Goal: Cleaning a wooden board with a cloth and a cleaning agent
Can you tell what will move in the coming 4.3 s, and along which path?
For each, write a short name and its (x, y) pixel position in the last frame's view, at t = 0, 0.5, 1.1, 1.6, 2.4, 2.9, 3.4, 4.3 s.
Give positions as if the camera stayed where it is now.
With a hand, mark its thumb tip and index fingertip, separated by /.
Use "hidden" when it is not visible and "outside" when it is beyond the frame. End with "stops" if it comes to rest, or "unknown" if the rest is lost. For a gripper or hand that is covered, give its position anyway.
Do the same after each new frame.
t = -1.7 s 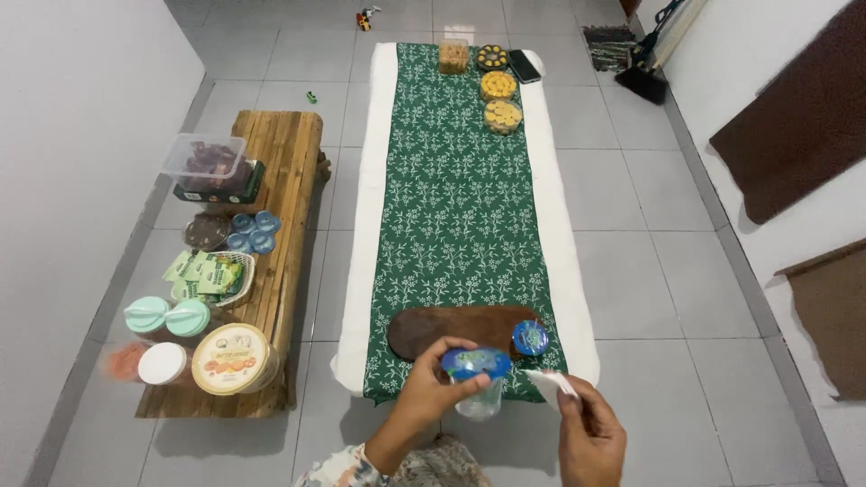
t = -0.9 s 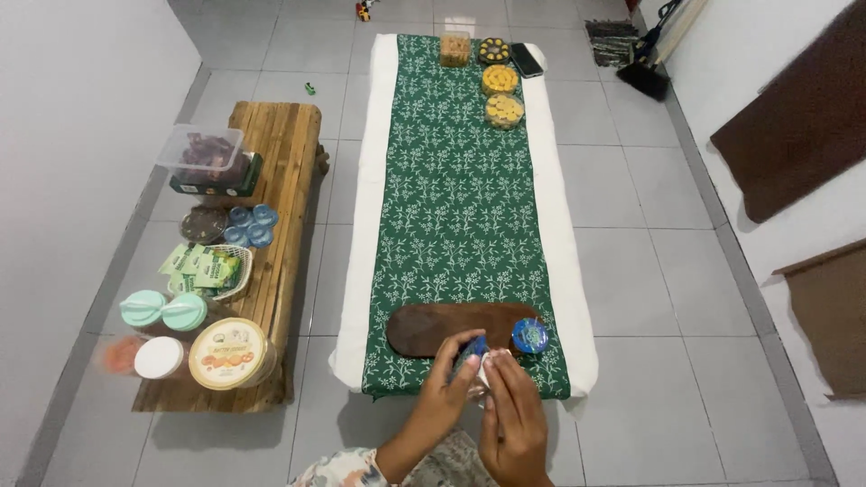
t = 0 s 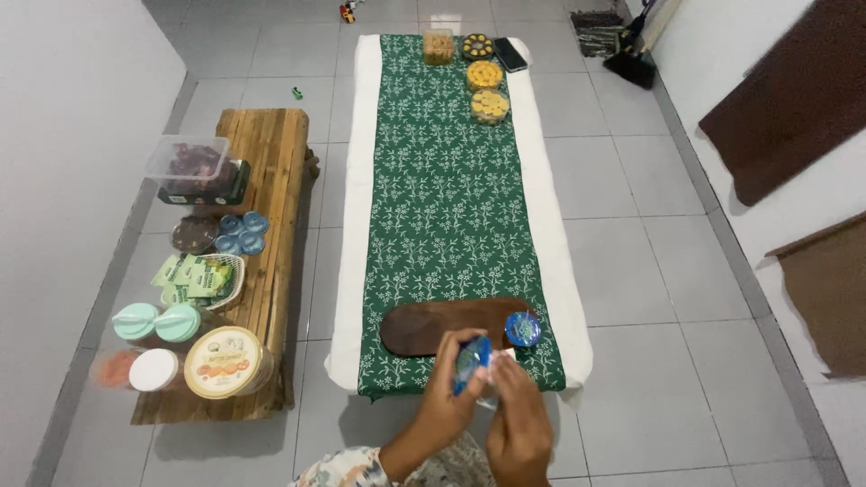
clear water cup with blue lid: (476, 368) (469, 355) (463, 352) (463, 359) (464, 346) (426, 339) (357, 338) (262, 305)
small white wiping cloth: (501, 363) (495, 354) (486, 360) (483, 370) (481, 378) (450, 325) (361, 314) (249, 293)
left hand: (486, 371)/(486, 339) (479, 355)/(476, 324) (469, 351)/(468, 322) (467, 352)/(471, 327) (482, 365)/(434, 330) (424, 344)/(413, 322) (329, 328)/(367, 312) (238, 298)/(271, 281)
right hand: (504, 398)/(496, 368) (503, 387)/(495, 357) (498, 393)/(477, 367) (500, 404)/(474, 370) (482, 377)/(483, 354) (453, 377)/(436, 350) (376, 360)/(349, 337) (273, 333)/(235, 307)

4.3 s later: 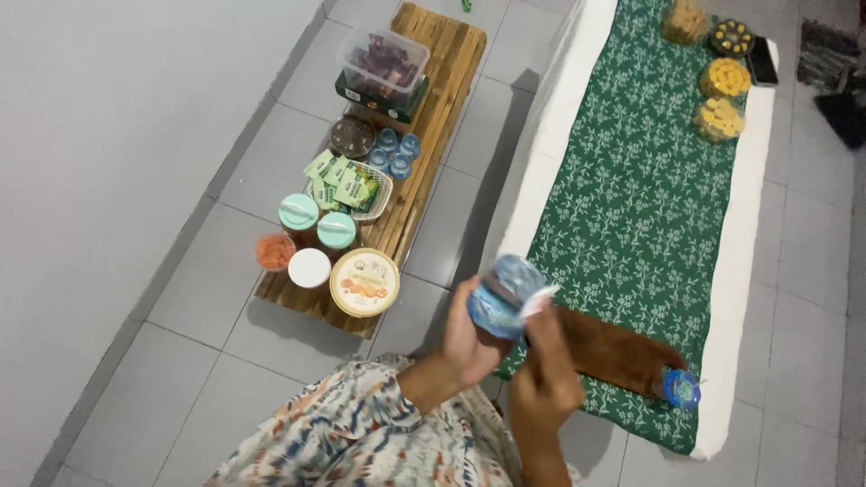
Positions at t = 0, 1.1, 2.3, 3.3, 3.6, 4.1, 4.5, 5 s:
clear water cup with blue lid: (505, 296) (535, 322) (605, 369) (434, 324) (385, 309) (380, 305) (370, 307) (369, 294)
small white wiping cloth: (537, 302) (611, 367) (730, 438) (451, 299) (383, 286) (368, 273) (356, 280) (368, 232)
left hand: (481, 278)/(522, 276) (528, 312)/(565, 307) (645, 380)/(655, 376) (399, 299)/(419, 296) (338, 285)/(370, 282) (331, 274)/(357, 268) (317, 276)/(355, 278) (325, 251)/(358, 256)
right hand: (541, 350)/(535, 320) (618, 405)/(617, 376) (750, 482)/(735, 460) (477, 331)/(450, 320) (413, 327)/(385, 300) (396, 309)/(367, 287) (384, 307)/(356, 291) (390, 252)/(367, 238)

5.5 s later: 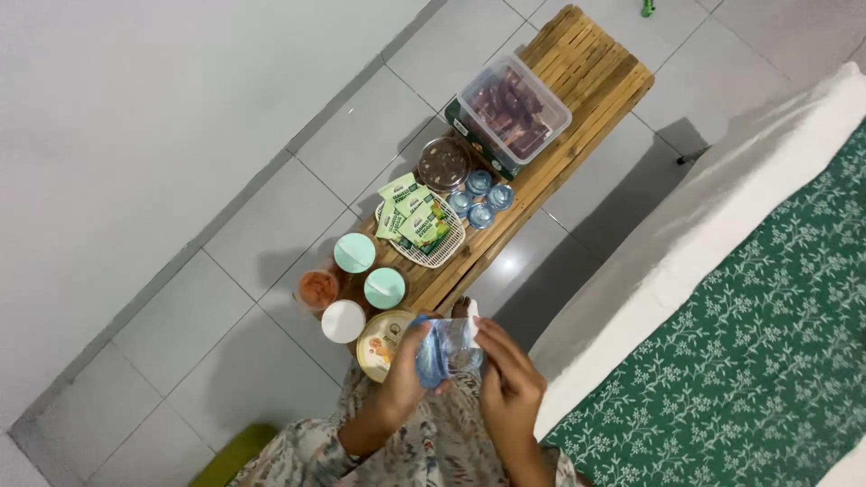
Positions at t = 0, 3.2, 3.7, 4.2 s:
clear water cup with blue lid: (448, 348) (508, 217) stops
small white wiping cloth: (474, 315) hidden hidden outside
right hand: (493, 359)/(475, 335) (474, 394)/(479, 392) outside outside

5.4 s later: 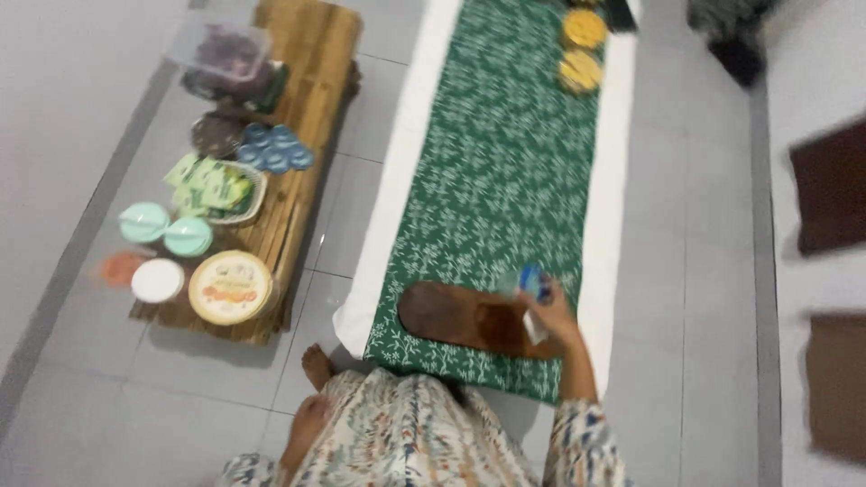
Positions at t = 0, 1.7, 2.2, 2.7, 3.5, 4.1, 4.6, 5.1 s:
clear water cup with blue lid: (533, 284) (261, 244) (257, 235) stops
small white wiping cloth: (533, 326) hidden (309, 253) (500, 310) (418, 300) (422, 303) (446, 327) (467, 337)
right hand: (518, 290)/(541, 276) (264, 263)/(270, 232) (313, 255)/(317, 229) (498, 325)/(499, 312) (389, 322)/(408, 300) (398, 323)/(421, 305) (436, 344)/(447, 332) (448, 350)/(456, 340)

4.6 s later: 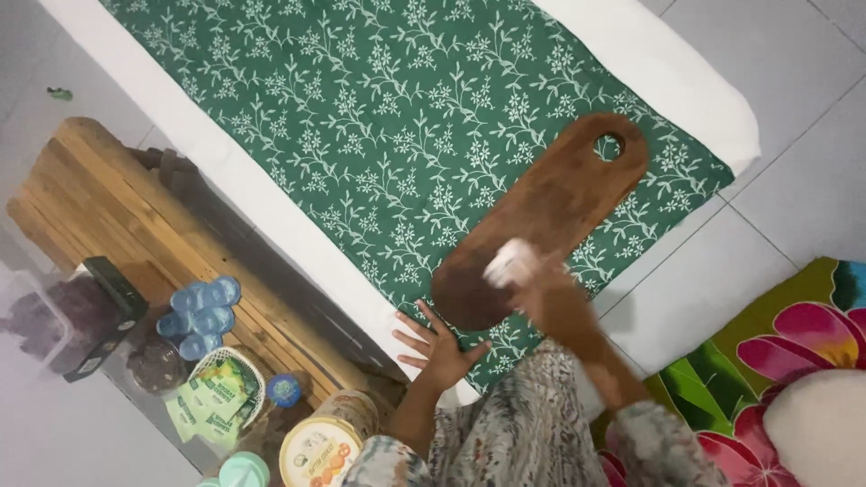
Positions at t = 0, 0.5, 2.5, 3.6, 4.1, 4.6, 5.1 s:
small white wiping cloth: (509, 262) (539, 245) (541, 172) (581, 221) (579, 126) (565, 194) (562, 233)
left hand: (490, 348)/(417, 302) (492, 347)/(419, 307) (465, 331)/(412, 319) (463, 335)/(410, 318) stops
right hand: (522, 289)/(516, 264) (539, 279)/(533, 260) (542, 196)/(544, 167) (582, 245)/(579, 216) (583, 142)/(575, 123) (569, 207)/(553, 211) (565, 250)/(554, 250)

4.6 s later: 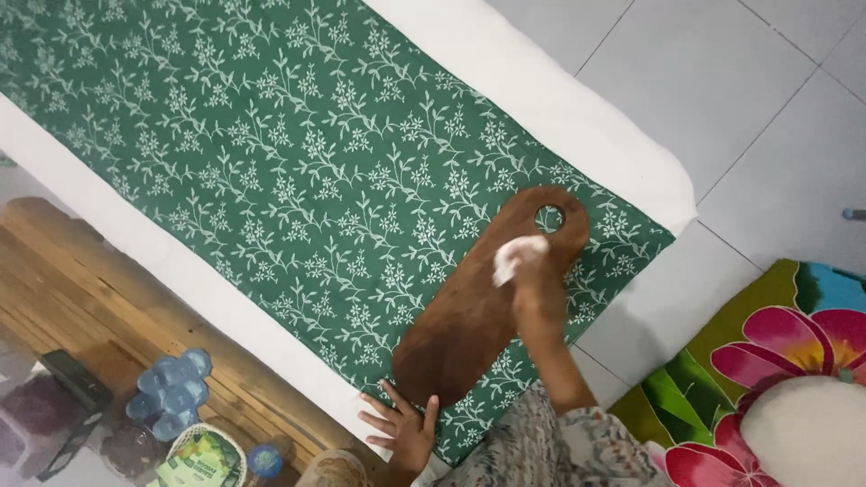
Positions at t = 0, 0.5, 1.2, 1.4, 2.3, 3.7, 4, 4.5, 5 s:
small white wiping cloth: (517, 257) (522, 285) (491, 223) (516, 205) (516, 271) (491, 310) (426, 382) (485, 255) (500, 261)
left hand: (435, 391)/(381, 381) (434, 395)/(377, 384) (464, 408)/(387, 381) (468, 410)/(389, 381) (469, 412)/(390, 379) (469, 414)/(395, 378) (453, 401)/(393, 377) (467, 413)/(398, 376) (467, 412)/(396, 377)
right hand: (522, 270)/(507, 275) (527, 303)/(516, 301) (510, 223)/(528, 209) (523, 220)/(505, 209) (522, 288)/(514, 267) (498, 311)/(496, 299) (451, 383)/(440, 359) (494, 274)/(485, 254) (505, 270)/(492, 269)

